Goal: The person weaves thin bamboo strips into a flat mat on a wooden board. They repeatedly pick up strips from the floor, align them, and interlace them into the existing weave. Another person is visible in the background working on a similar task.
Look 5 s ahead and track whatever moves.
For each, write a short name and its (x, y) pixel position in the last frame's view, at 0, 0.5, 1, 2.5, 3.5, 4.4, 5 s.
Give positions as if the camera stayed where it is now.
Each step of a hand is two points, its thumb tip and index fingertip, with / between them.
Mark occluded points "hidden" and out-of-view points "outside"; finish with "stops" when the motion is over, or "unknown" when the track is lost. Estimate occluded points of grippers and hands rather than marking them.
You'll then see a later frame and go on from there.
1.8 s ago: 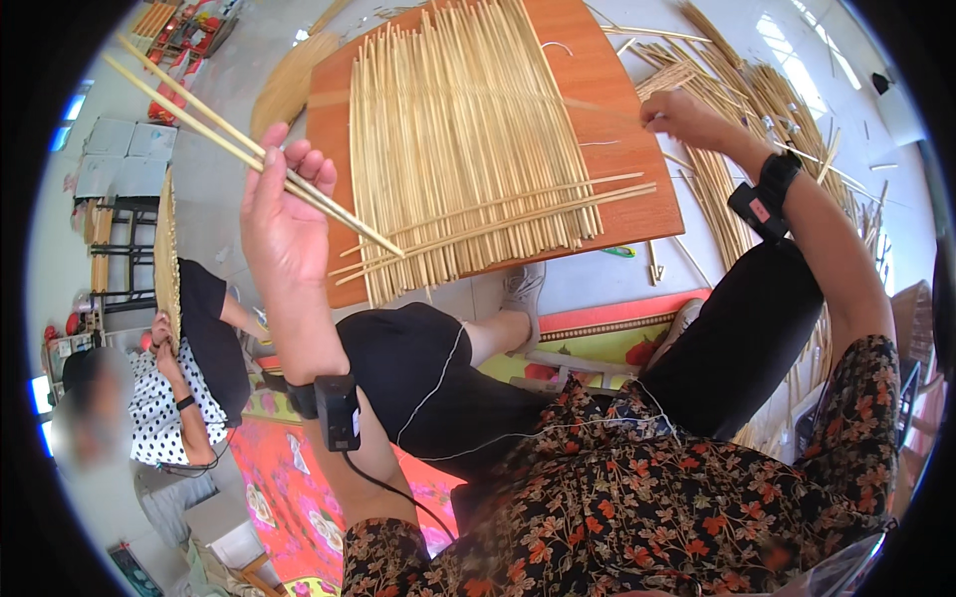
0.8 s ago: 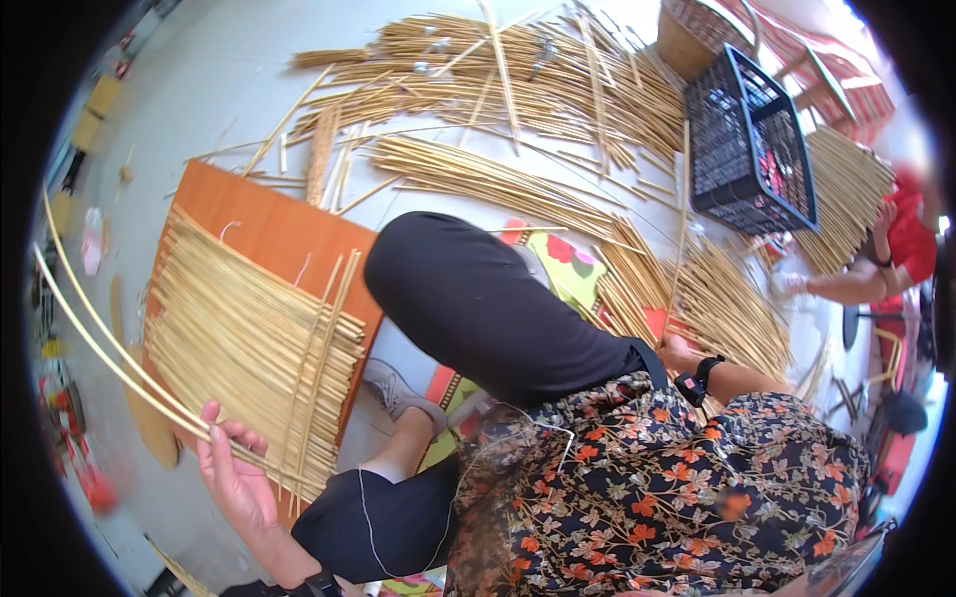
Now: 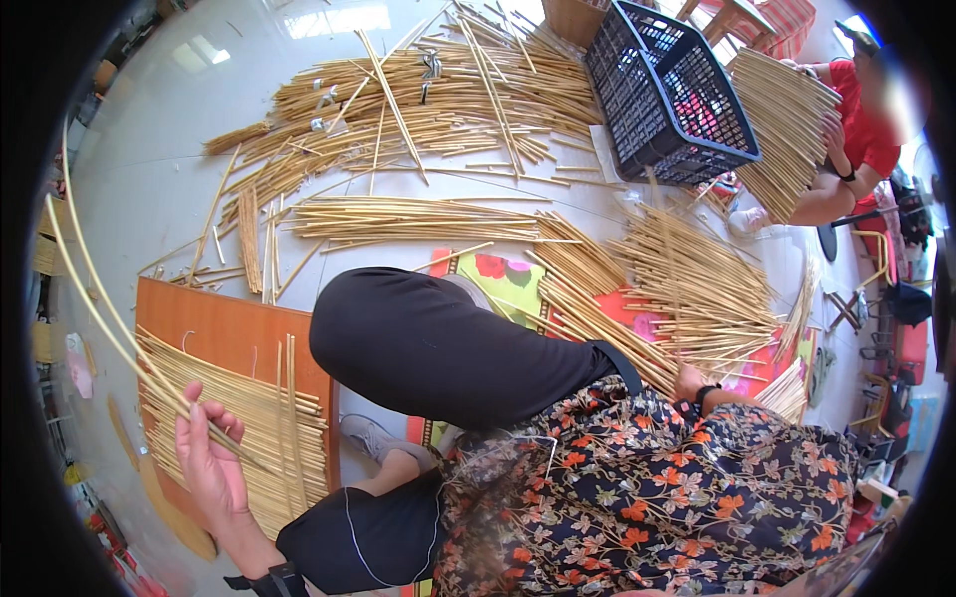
pair of long bamboo strips: (149, 373) (145, 328) (135, 316) (126, 317) (122, 317) (114, 329) (107, 360)
thin bamboo strip: (668, 269) (713, 324) hidden hidden hidden hidden hidden
left hand: (194, 404)/(194, 380) (199, 378)/(201, 357) (202, 387)/(208, 372) (184, 376)/(193, 368) (180, 374)/(191, 364) (175, 385)/(182, 370) (174, 410)/(178, 391)
right hand: (677, 381)/(678, 381) (657, 398)/(657, 392) (523, 184)/(525, 188) (452, 135)/(453, 132) (465, 129)/(464, 112) (433, 149)/(432, 146) (435, 133)/(439, 136)

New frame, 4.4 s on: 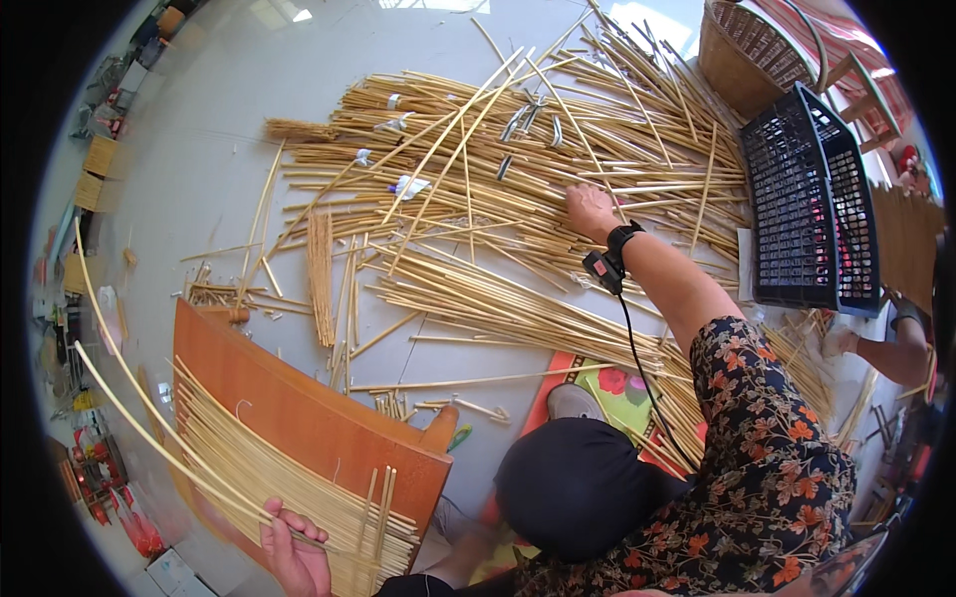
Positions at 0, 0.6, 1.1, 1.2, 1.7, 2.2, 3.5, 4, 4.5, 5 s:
pair of long bamboo strips: (182, 455) (182, 489) (178, 498) (180, 502) (179, 534) (212, 557) (238, 550) (247, 563) (250, 557) (238, 563)
long thin bamboo strip: hidden hidden hidden hidden (610, 223) (620, 215) (306, 525) (294, 543) (308, 530) (317, 539)
thick pale bamboo strip: hidden hidden hidden hidden hidden (594, 177) (312, 460) (436, 325) hidden hidden
left hand: (273, 522)/(275, 497) (275, 544)/(273, 517) (278, 556)/(274, 530) (279, 559)/(275, 532) (278, 575)/(270, 552) (288, 581)/(281, 555) (280, 548)/(279, 539) (265, 555)/(262, 542) (268, 546)/(262, 529) (259, 559)/(251, 544)
right hand: (575, 207)/(573, 200) (583, 191)/(586, 193) (590, 214)/(596, 207) (602, 218)/(610, 215) (691, 278)/(693, 286) (665, 320)/(668, 336) (413, 476)/(432, 475) (463, 339)/(458, 360) (629, 215)/(632, 210) (632, 210)/(629, 201)

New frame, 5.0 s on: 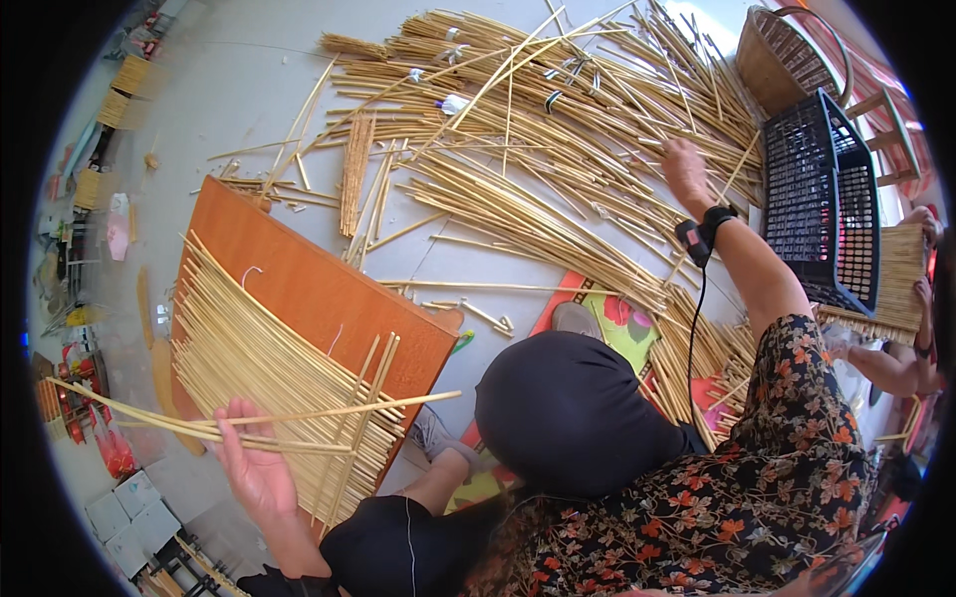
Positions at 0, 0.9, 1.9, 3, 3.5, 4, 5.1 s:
pair of long bamboo strips: (194, 430) (182, 406) (175, 414) (187, 411) (188, 406) (180, 416) (182, 400)
long thin bamboo strip: (291, 416) (300, 418) (299, 429) (297, 429) (297, 427) (295, 436) (299, 422)
right hand: (658, 158)/(656, 151) (576, 164)/(575, 166) (655, 260)/(654, 266) (567, 159)/(558, 160) (581, 156)/(583, 149) (633, 166)/(639, 166) (613, 155)/(614, 148)

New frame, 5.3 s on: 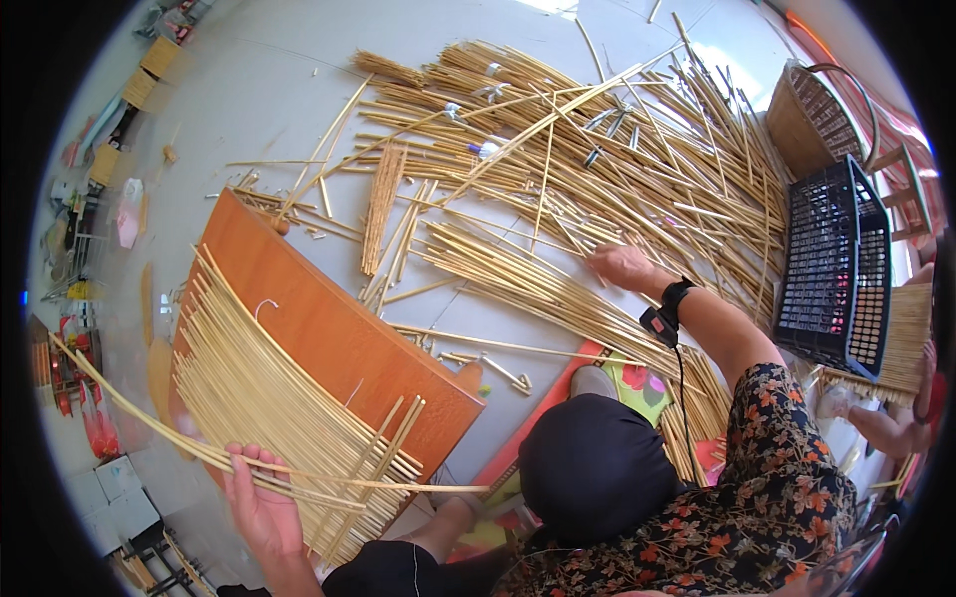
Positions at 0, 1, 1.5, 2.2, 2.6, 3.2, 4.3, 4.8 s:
pair of long bamboo strips: (197, 448) (228, 500) (241, 507) (266, 514) (318, 503) (330, 477) (333, 477) (348, 447)
long thin bamboo strip: (321, 476) (283, 507) (287, 529) (282, 523) (316, 513) (328, 481) (335, 490) (347, 484)
left hand: (233, 460)/(235, 443) (258, 528)/(247, 509) (278, 535)/(273, 523) (260, 537)/(265, 531) (301, 522)/(307, 513) (375, 521)/(382, 510) (372, 521)/(373, 513) (331, 491)/(314, 475)
right hand: (602, 265)/(597, 264) (409, 422)/(405, 400) (383, 543)/(383, 517) (339, 495)/(355, 485) (356, 474)/(344, 466) (360, 439)/(353, 432) (359, 440)/(338, 437) (432, 504)/(421, 502)

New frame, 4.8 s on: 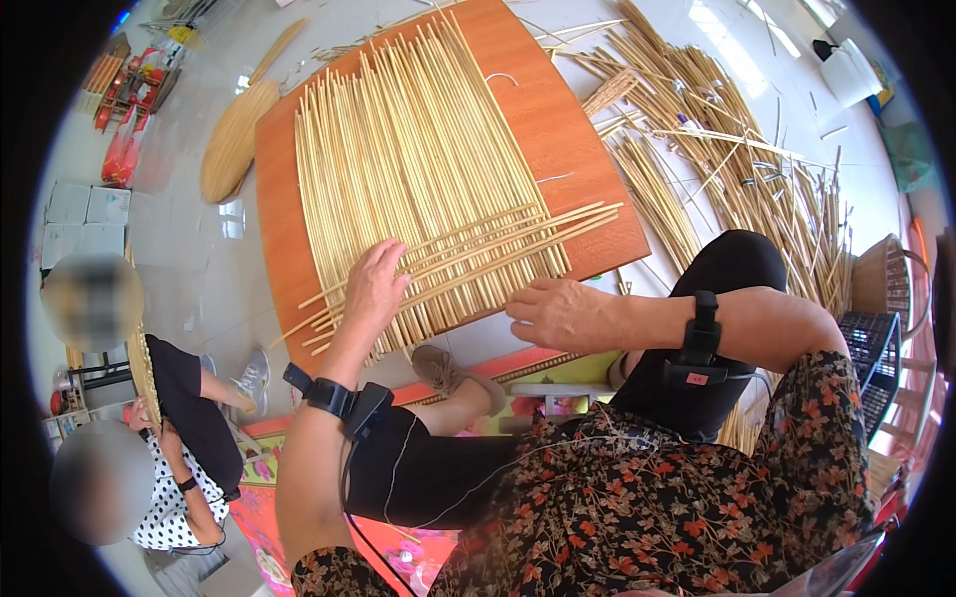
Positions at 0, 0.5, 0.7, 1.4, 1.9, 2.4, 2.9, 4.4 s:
pair of long bamboo strips: (445, 251) (453, 254) (448, 258) (437, 269) (465, 255) (452, 259) (437, 266) (437, 266)
long thin bamboo strip: (453, 260) (453, 260) (453, 260) (431, 276) (461, 259) (446, 264) (435, 272) (435, 272)
thin bamboo strip: (471, 272) (470, 273) (464, 275) (458, 275) (474, 265) (462, 267) (445, 277) (445, 277)
thin bamboo strip: (474, 276) (473, 278) (468, 279) (462, 278) (477, 270) (466, 273) (448, 282) (448, 282)
left hand: (403, 275)/(401, 245) (411, 263)/(410, 246) (420, 265)/(419, 249) (436, 254)/(440, 258) (461, 256)/(458, 244) (478, 289)/(451, 241) (395, 217)/(365, 190) (435, 161)/(412, 130)
right hand: (542, 333)/(532, 325) (591, 245)/(594, 230) (596, 254)/(598, 239) (577, 269)/(573, 253) (616, 206)/(617, 202) (577, 221)/(577, 187) (465, 180)/(464, 137) (468, 177)/(456, 136)

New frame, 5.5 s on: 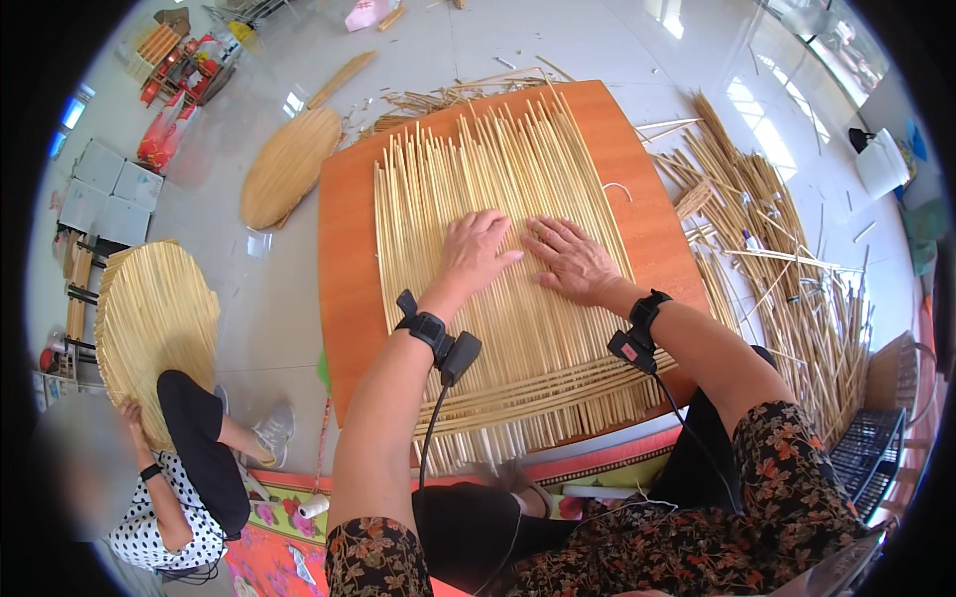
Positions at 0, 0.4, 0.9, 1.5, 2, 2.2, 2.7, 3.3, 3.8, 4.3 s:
long thin bamboo strip: (527, 391) (527, 391) (527, 391) (527, 391) (527, 391) (527, 391) (527, 391) (527, 391) (556, 387) (560, 390)
left hand: (518, 259)/(505, 213) (516, 248)/(503, 207) (483, 252)/(454, 211) (429, 270)/(393, 240) (413, 266)/(381, 238) (443, 307)/(421, 271) (471, 406)/(443, 363) (509, 409)/(487, 362) (507, 407)/(494, 365) (513, 407)/(500, 365)
right hand: (534, 278)/(526, 234) (536, 278)/(527, 232) (535, 278)/(528, 231) (532, 278)/(525, 232) (576, 253)/(568, 219) (677, 273)/(674, 242) (698, 309)/(705, 299) (691, 321)/(697, 319) (693, 327)/(694, 328) (687, 325)/(689, 322)

